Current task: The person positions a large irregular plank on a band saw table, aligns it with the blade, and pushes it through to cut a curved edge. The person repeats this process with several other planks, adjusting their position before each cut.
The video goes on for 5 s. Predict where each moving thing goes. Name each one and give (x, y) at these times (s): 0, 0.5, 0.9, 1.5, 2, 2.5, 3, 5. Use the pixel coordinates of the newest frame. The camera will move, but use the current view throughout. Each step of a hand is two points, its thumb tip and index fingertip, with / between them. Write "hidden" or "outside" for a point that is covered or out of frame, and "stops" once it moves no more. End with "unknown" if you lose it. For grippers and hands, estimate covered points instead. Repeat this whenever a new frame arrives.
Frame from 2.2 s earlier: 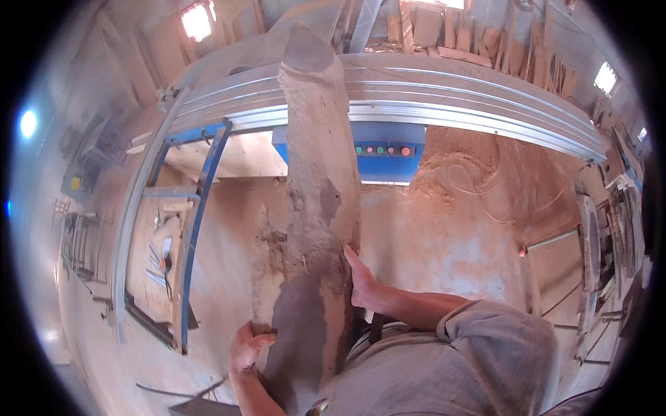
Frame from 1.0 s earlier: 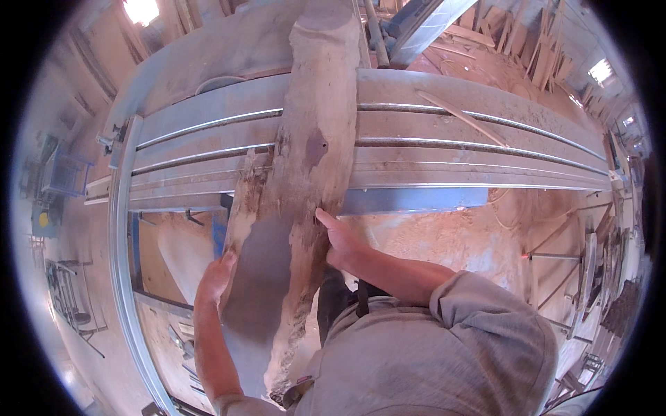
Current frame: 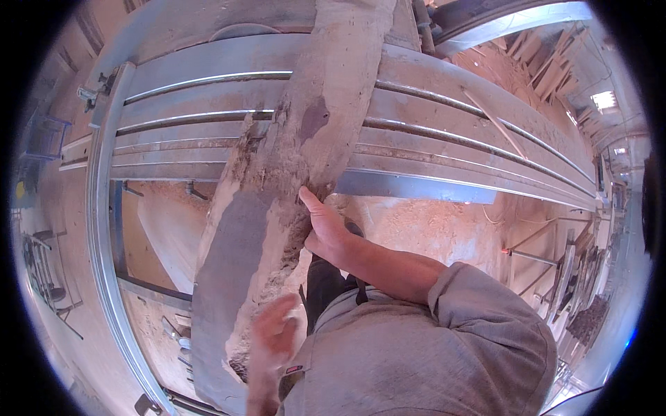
large irregular dark-faced plank: (262, 208) (265, 199) (264, 192) (241, 202) (228, 214) (221, 209) (214, 199) (162, 157)
left hand: (288, 320)/(285, 298) (247, 287)/(250, 274) (249, 281)/(251, 268) (255, 287)/(251, 275) (248, 298)/(251, 279) (258, 379)/(251, 359) (249, 378)/(244, 370) (153, 223)/(153, 212)
right hand: (300, 190)/(284, 192) (294, 184)/(278, 188) (296, 177)/(277, 182) (283, 165)/(261, 173) (262, 151)/(249, 166) (261, 145)/(248, 159) (241, 141)/(230, 152) (248, 260)/(259, 244)

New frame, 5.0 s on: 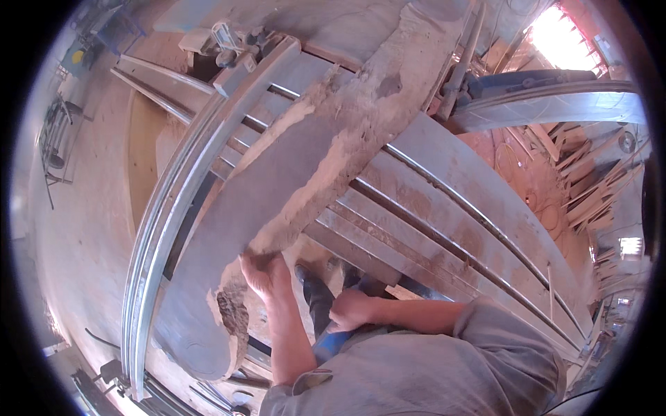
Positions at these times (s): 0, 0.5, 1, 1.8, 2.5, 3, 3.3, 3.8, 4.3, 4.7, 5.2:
large irregular dark-faced plank: (276, 182) (257, 195) (233, 233) (256, 185) (223, 226) (238, 217) (239, 180) (243, 169) (239, 181) (239, 171) (237, 165)
sliding saw table with fence and blue frame: (359, 192) (359, 192) (359, 192) (359, 192) (359, 192) (355, 178) (342, 187) (339, 182) (330, 178) stops
left hand: (237, 254)/(240, 240) (247, 238)/(250, 226) (185, 354)/(179, 356) (172, 351)/(183, 349) (193, 340)/(184, 337) (171, 212)/(163, 213) (162, 216)/(155, 219) (162, 222)/(156, 226) (172, 341)/(168, 351) (176, 334)/(186, 335) (182, 332)/(189, 333)
right hand: (333, 331)/(345, 317) (336, 333)/(351, 317) (338, 236)/(327, 229) (284, 164)/(292, 158) (303, 126)/(302, 122) (313, 114)/(312, 111) (287, 125)/(293, 123) (278, 120)/(292, 124) (281, 217)/(283, 232) (230, 253)/(228, 261) (238, 241)/(238, 252)

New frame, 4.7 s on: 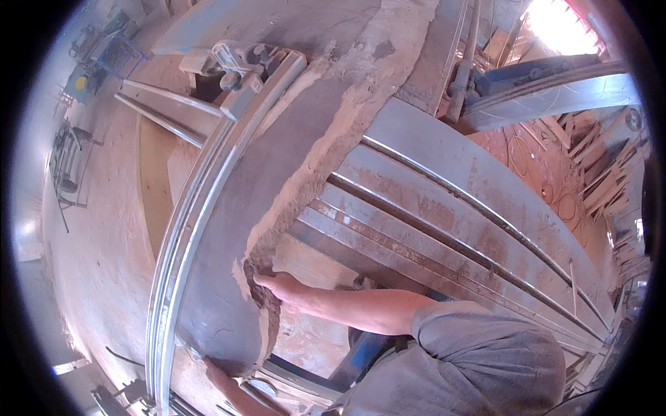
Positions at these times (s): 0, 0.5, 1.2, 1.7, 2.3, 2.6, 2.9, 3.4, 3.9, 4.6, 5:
large irregular dark-faced plank: (255, 192) (252, 186) (260, 181) (262, 176) (260, 178) (262, 180) (262, 179) (262, 177) (259, 176) (263, 171) (263, 170)
left hand: (202, 355)/(212, 356) (207, 354)/(214, 353) (207, 221)/(184, 209) (218, 204)/(189, 199) (220, 207)/(188, 202) (220, 206)/(189, 200) (220, 206)/(188, 200) (218, 207)/(188, 199) (211, 205)/(188, 200) (204, 203)/(190, 200) (202, 202)/(190, 200)
right hand: (253, 277)/(251, 284) (261, 265)/(260, 276) (298, 138)/(303, 133) (294, 141)/(303, 136) stops

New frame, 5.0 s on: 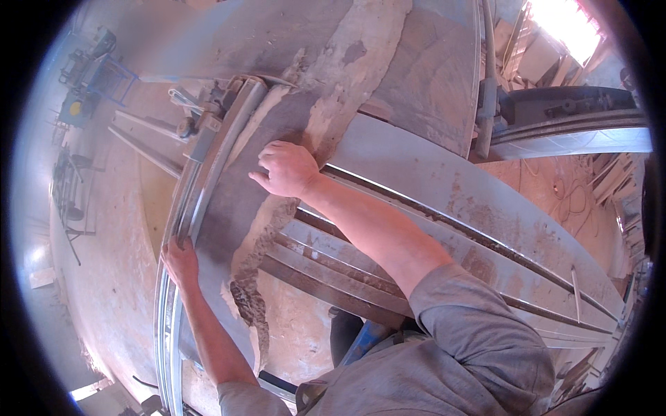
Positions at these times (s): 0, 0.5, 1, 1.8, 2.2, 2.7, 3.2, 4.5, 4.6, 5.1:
large irregular dark-faced plank: (231, 210) (231, 210) (230, 211) (233, 211) (240, 223) (231, 250) (235, 258) (253, 234) stops
pale rough plank offcut: hidden hidden hidden hidden (352, 54) (352, 54) (352, 54) (371, 44) stops
sliding saw table with fence and blue frame: (328, 231) (327, 230) (328, 229) (331, 226) (340, 228) (353, 234) stops
left hand: (186, 239)/(177, 237) (182, 239)/(176, 237) (180, 240)/(176, 238) (180, 239)/(175, 237) (221, 280)/(214, 268) (259, 316)/(271, 303) (258, 338)/(258, 327) (349, 358)/(341, 354) stops
right hand: (255, 176)/(269, 170) (255, 177)/(270, 171) (255, 176)/(269, 169) (258, 171)/(268, 164) (265, 164)/(270, 157) (265, 161)/(269, 153) (271, 180)/(276, 166) (395, 49)/(399, 67) (391, 49)/(396, 63) (386, 41)/(388, 49)

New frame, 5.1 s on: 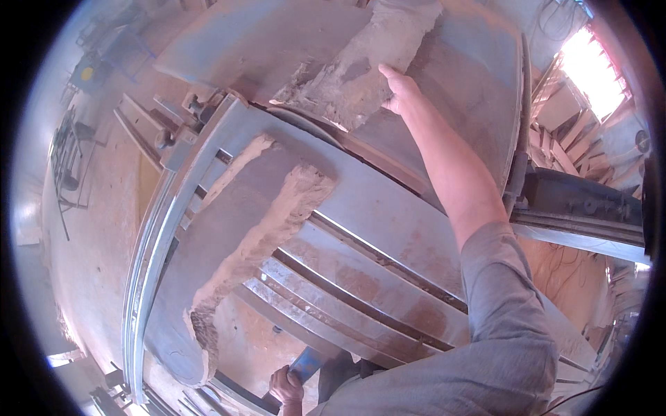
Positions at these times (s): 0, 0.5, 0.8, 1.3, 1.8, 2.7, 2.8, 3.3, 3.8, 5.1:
large irregular dark-faced plank: (227, 239) (227, 239) (227, 239) (227, 239) (227, 239) (227, 239) (227, 239) (227, 239) (227, 239) (195, 253)
pale rough plank offcut: (366, 62) (439, 79) (454, 111) (462, 248) (452, 290) (447, 322) (446, 326) (453, 327) (478, 294) (484, 330)
sliding saw table with fence and blue frame: (314, 260) (315, 263) (312, 263) (330, 252) (330, 244) stops
left hand: (293, 372)/(289, 369) (291, 368)/(285, 364) (288, 366)/(283, 361) (288, 362)/(283, 357) (317, 388)/(306, 376) (397, 388)/(405, 379) (397, 388)/(405, 381) (404, 392)/(411, 385) (336, 401)/(343, 393) (199, 338)/(201, 323)
right hand: (379, 67)/(382, 74) (477, 77)/(478, 88) (502, 131)/(494, 139) (501, 287)/(490, 287) (476, 334)/(467, 332) (464, 338)/(455, 336) (464, 339)/(455, 340) (465, 347)/(462, 340) (494, 347)/(492, 341) (432, 396)/(434, 391)

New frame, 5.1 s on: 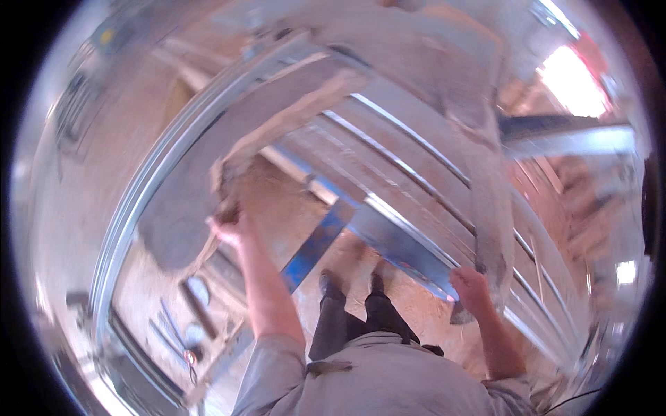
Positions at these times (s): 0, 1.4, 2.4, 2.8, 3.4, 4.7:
large irregular dark-faced plank: (229, 146) (216, 178) (212, 195) (211, 188) (210, 158) (181, 40)
pale rough plank offcut: (484, 177) (433, 116) (433, 116) (433, 116) (433, 116) hidden
sliding saw table with fence and blue frame: (349, 146) (353, 155) (346, 144) (341, 142) (327, 130) (327, 130)
left hand: (210, 218)/(217, 204) (222, 245)/(228, 237) (233, 245)/(239, 235) (233, 250)/(237, 243) (210, 247)/(217, 239) (141, 164)/(123, 144)
right hand: (453, 279)/(454, 277) (302, 252)/(314, 237) (311, 253)/(310, 233) (306, 238)/(299, 215) (247, 159)/(238, 150) unknown

